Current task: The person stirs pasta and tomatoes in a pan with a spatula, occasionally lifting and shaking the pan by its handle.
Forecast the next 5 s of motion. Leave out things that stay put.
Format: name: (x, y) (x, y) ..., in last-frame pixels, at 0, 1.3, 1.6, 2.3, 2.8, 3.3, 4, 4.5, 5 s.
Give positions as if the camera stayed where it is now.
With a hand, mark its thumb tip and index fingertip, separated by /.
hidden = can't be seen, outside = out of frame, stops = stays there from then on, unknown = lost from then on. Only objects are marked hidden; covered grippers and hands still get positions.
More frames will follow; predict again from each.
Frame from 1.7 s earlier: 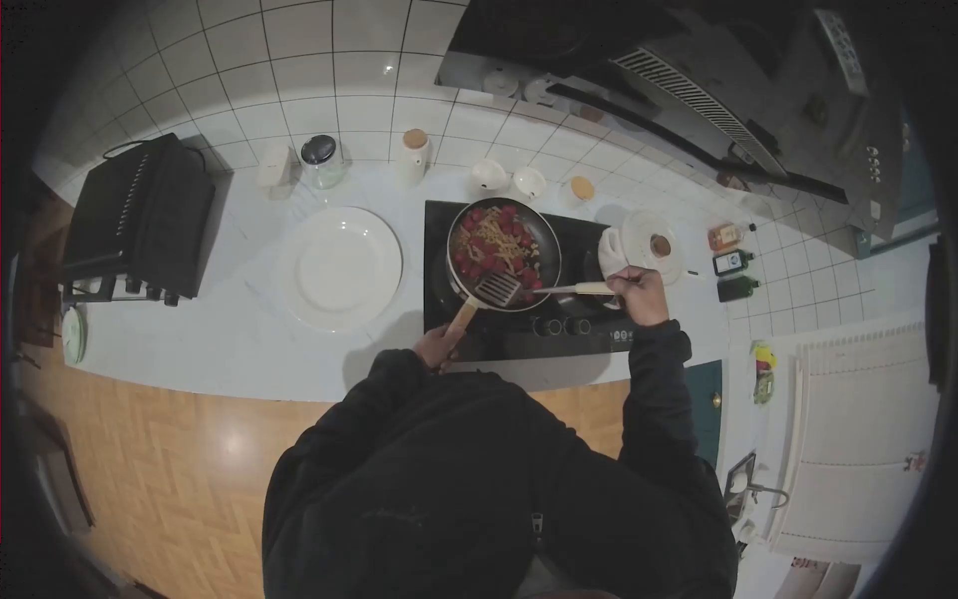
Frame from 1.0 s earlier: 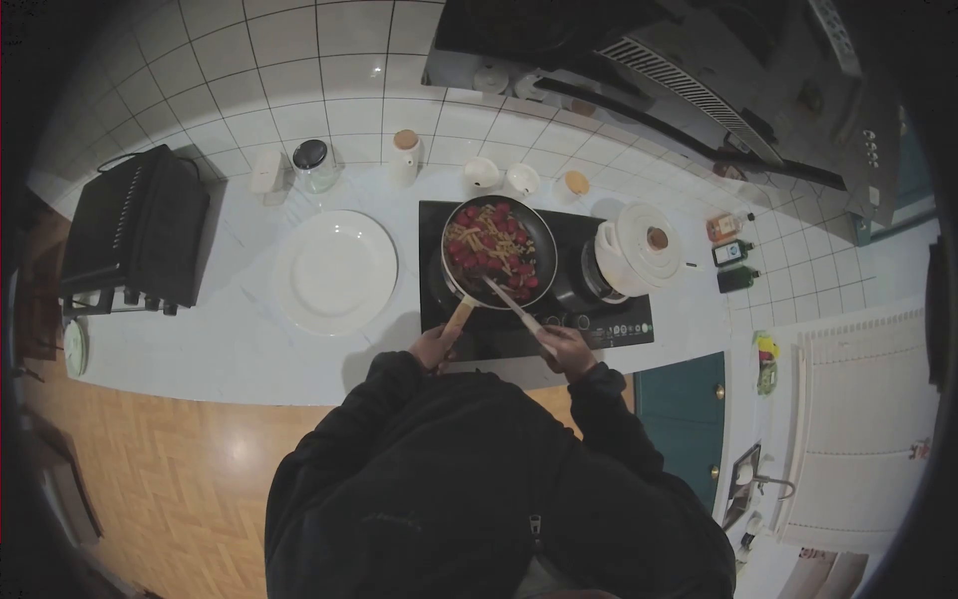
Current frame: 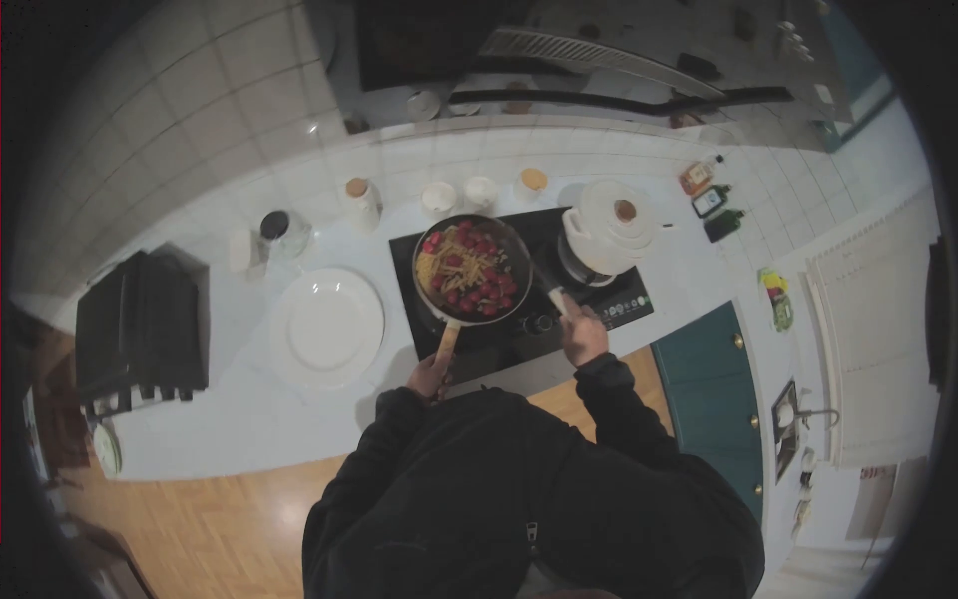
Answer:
black frying pan with wooden handle: (472, 270) (472, 274) (484, 262) (505, 264) (474, 265) stops
slotted metal spatula: (545, 280) (563, 276) (573, 254) (597, 242) (585, 236) (558, 272) (561, 275) (563, 283) (544, 306)
pasta with cherry tomatoes: (467, 270) (467, 278) (475, 273) (503, 266) (473, 268) (480, 263) (473, 265) (476, 270) (481, 267)
left hand: (444, 354)/(450, 369) (454, 382)/(450, 378) (471, 375)/(466, 374) (503, 369)/(500, 374) (458, 379)/(451, 374) (447, 370)/(443, 364) (441, 372)/(438, 368) stops
right hand: (561, 320)/(562, 297) (587, 330)/(591, 308) (605, 309)/(606, 285) (628, 288)/(624, 265) (609, 286)/(608, 264) (588, 324)/(585, 308) (592, 335)/(589, 319) (590, 334)/(584, 318) (583, 354)/(580, 333)

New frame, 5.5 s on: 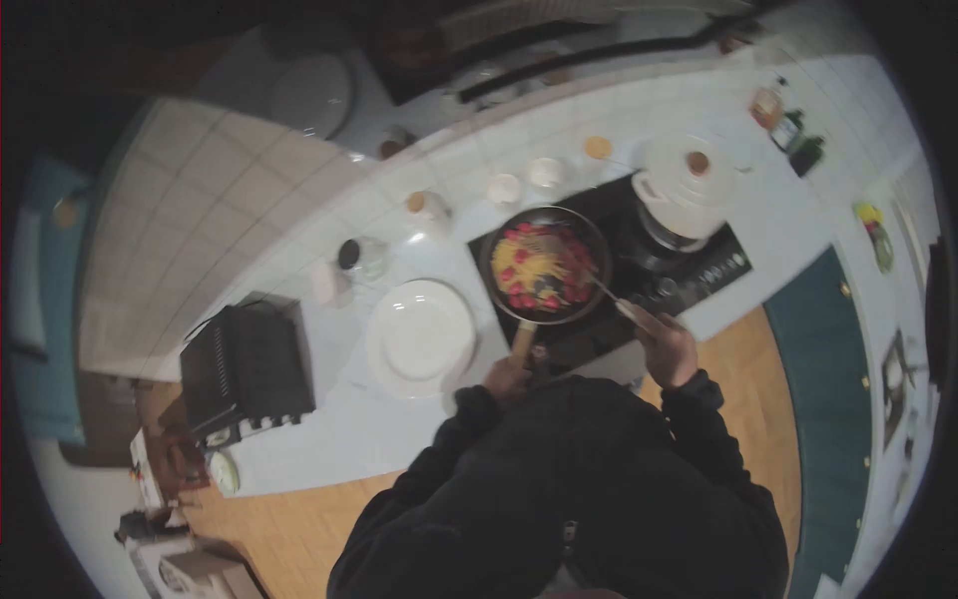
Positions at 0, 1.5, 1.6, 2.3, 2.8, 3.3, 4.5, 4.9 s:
slotted metal spatula: (602, 288) (630, 240) (630, 230) (626, 242) (634, 256) (604, 312) (608, 283) (607, 291)
pasta with cherry tomatoes: (540, 268) (524, 271) (527, 269) (530, 268) (539, 261) (547, 257) (559, 255) (560, 253)
left hand: (528, 385)/(527, 377) (527, 365)/(524, 374) (525, 367)/(525, 365) (533, 367)/(534, 369) (538, 356)/(534, 365) (536, 359)/(532, 354) (529, 333)/(532, 358) (528, 334)/(532, 357)
right hand: (638, 329)/(627, 305) (682, 303)/(680, 278) (681, 298)/(679, 277) (689, 336)/(666, 275) (676, 314)/(674, 291) (659, 343)/(643, 327) (657, 317)/(645, 306) (681, 304)/(666, 297)

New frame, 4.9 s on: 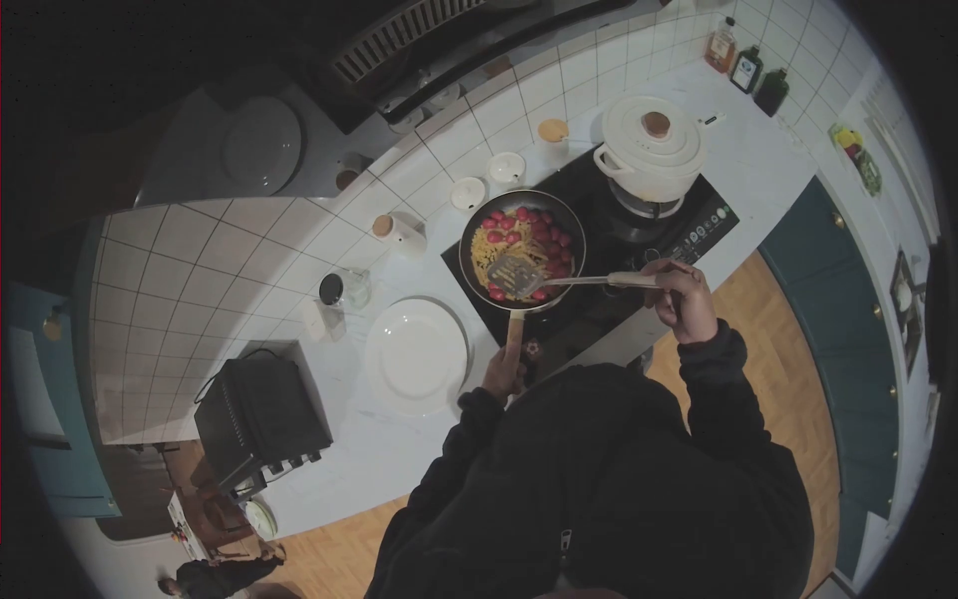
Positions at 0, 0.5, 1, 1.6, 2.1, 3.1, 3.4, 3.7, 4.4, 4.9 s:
slotted metal spatula: (578, 280) (567, 297) (558, 291) (555, 286) (573, 265) (555, 295) (568, 282) (557, 296) (564, 281) (547, 270)
right hand: (658, 278)/(641, 275) (637, 277)/(627, 277) (629, 278)/(620, 279) (625, 281)/(620, 278) (643, 277)/(635, 274) (628, 291)/(617, 291) (636, 290)/(628, 287) (625, 297)/(618, 294) (617, 295)/(606, 307) (585, 306)/(594, 328)

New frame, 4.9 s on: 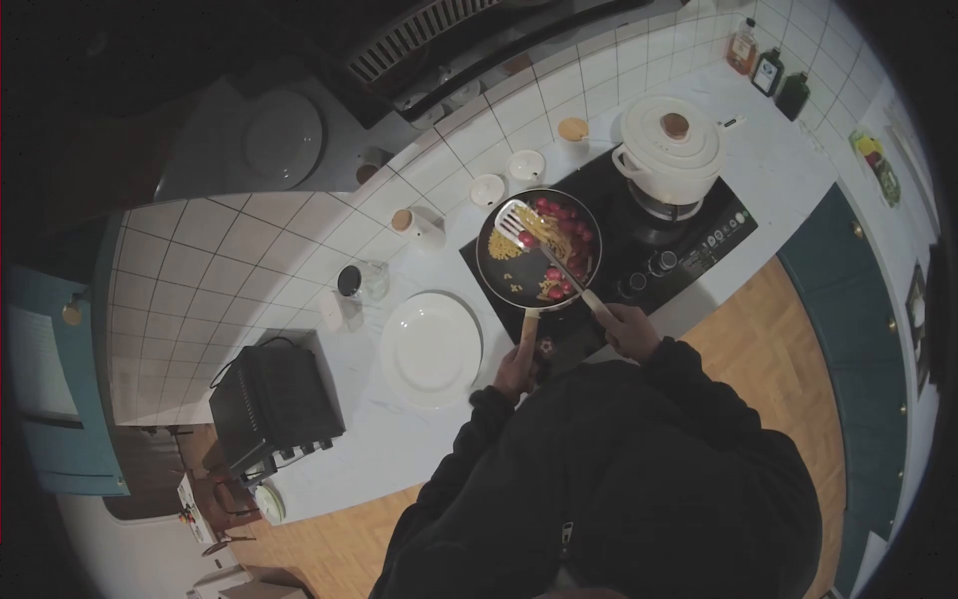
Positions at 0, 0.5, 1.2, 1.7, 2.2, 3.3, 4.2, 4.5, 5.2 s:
slotted metal spatula: (561, 270) (566, 255) (596, 251) (572, 277) (572, 275) (574, 276) (584, 263) (568, 264) (567, 270)
right hand: (598, 308)/(606, 329) (604, 301)/(609, 319) (642, 284)/(636, 277) (626, 303)/(617, 300) (623, 300)/(617, 289) (626, 296)/(615, 289) (638, 279)/(623, 272) (621, 284)/(605, 276) (614, 291)/(599, 286)

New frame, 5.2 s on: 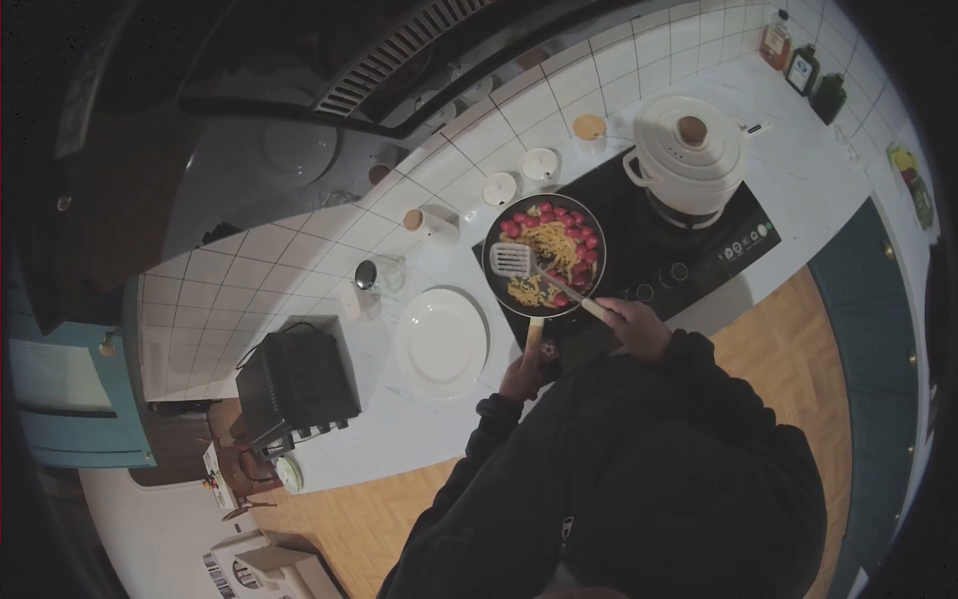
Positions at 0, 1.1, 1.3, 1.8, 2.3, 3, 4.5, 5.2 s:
slotted metal spatula: (561, 286) (562, 290) (561, 289) (562, 296) (559, 291) (571, 285) (557, 295) (584, 272)
right hand: (606, 311)/(595, 303) (606, 313)/(596, 303) (604, 314)/(594, 304) (602, 315)/(592, 306) (601, 312)/(593, 303) (613, 313)/(603, 302) (600, 315)/(595, 316) (624, 305)/(625, 287)

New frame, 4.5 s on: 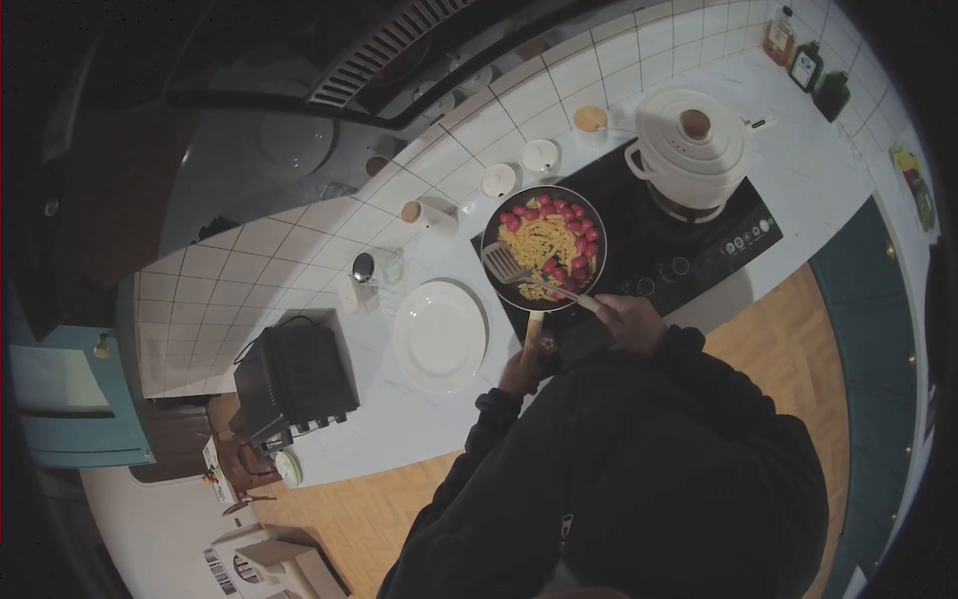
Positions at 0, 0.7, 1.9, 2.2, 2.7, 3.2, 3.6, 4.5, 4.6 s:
black frying pan with wooden handle: (543, 249) (544, 248) (544, 249) (544, 249) (544, 248) (531, 263) (526, 246) (511, 267) (517, 249)
slotted metal spatula: (557, 289) (585, 266) (572, 254) (592, 239) (590, 247) (604, 228) (613, 215) stops
pasta with cherry tomatoes: (548, 244) (554, 240) (548, 245) (549, 246) (550, 250) (536, 260) (525, 256) (503, 267) (509, 259)
left hand: (532, 339)/(540, 362) (532, 339)/(539, 360) (531, 339)/(538, 363) (532, 338)/(537, 363) (531, 339)/(539, 362) (537, 379)/(532, 383) (537, 377)/(530, 374) (526, 383)/(523, 384) (528, 378)/(525, 378)
right hand: (601, 309)/(596, 310) (626, 299)/(626, 281) (623, 304)/(606, 273) (637, 288)/(620, 261) (634, 300)/(617, 266) (652, 297)/(645, 268) (663, 292)/(658, 262) stops

